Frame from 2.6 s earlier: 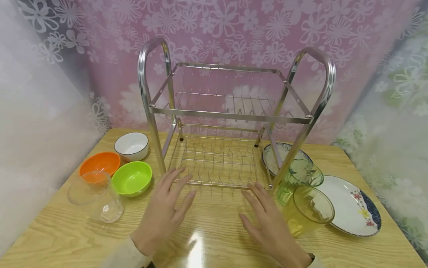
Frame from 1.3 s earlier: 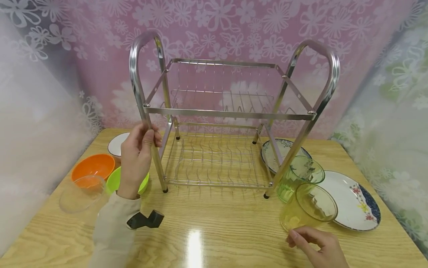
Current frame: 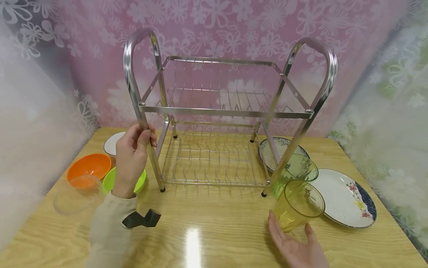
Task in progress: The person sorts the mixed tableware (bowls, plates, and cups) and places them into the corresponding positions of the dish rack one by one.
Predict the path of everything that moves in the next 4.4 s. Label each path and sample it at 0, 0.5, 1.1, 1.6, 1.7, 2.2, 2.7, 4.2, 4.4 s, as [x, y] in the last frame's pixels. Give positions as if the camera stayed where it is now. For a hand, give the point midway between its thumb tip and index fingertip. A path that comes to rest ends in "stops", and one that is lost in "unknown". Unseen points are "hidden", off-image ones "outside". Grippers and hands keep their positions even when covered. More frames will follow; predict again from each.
yellow translucent cup: [298, 205] [299, 203] [297, 202] [265, 197] [261, 195] [252, 184] [254, 178] [238, 154] [237, 153]
right hand: [295, 218] [297, 208] [291, 204] [268, 198] [266, 195] [266, 188] [269, 180] [254, 163] [253, 161]

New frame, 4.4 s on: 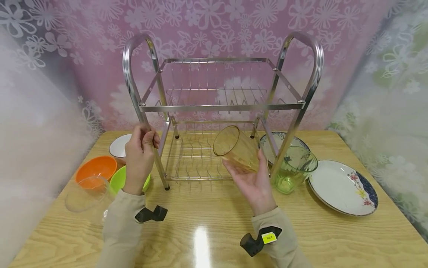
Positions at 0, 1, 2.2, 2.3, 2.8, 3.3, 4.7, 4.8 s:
yellow translucent cup: [237, 149] [246, 147] [244, 128] [243, 128] [242, 128] [241, 128] [230, 131] [217, 132]
right hand: [253, 157] [261, 142] [246, 123] [244, 122] [245, 121] [245, 130] [243, 134] [234, 131]

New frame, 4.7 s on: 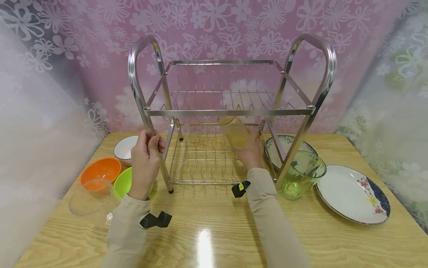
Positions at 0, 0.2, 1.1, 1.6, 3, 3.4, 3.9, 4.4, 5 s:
yellow translucent cup: [235, 134] [222, 135] [243, 127] [236, 126] [236, 126] [236, 124] [243, 125] stops
right hand: [248, 137] [240, 134] [249, 138] [250, 132] [236, 106] [243, 118] [248, 122] [251, 123] [256, 119]

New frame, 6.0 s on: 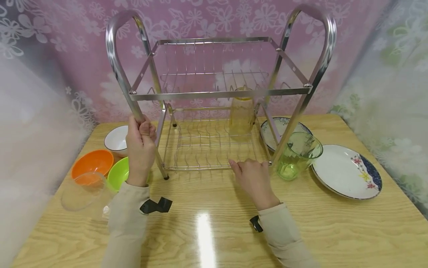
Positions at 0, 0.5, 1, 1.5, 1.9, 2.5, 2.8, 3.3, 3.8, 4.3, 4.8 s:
green translucent cup: [298, 156] [298, 156] [298, 156] [296, 154] [301, 152] [307, 150] [307, 153] [303, 168] [310, 172] [294, 173] [281, 173]
right hand: [240, 171] [239, 167] [316, 170] [291, 167] [292, 161] [305, 157] [308, 159] [306, 173] [313, 180] [301, 181] [292, 182]

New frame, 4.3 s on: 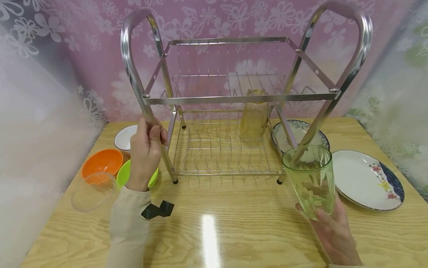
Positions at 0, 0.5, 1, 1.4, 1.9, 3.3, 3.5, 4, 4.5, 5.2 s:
green translucent cup: [311, 181] [297, 180] [290, 180] [278, 181] [271, 174] [231, 141] [227, 136] [225, 126] [224, 117] [226, 118]
right hand: [320, 190] [310, 190] [304, 190] [292, 188] [284, 182] [231, 137] [227, 133] [227, 121] [229, 110] [228, 111]

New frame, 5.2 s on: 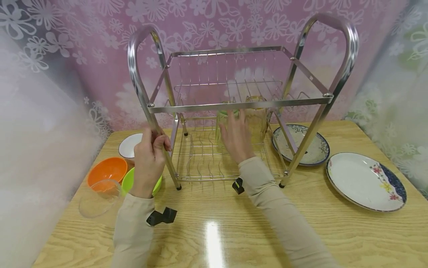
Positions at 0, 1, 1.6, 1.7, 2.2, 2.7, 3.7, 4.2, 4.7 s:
right hand: [228, 117] [233, 120] [232, 121] [233, 120] [233, 122] [234, 123] unknown

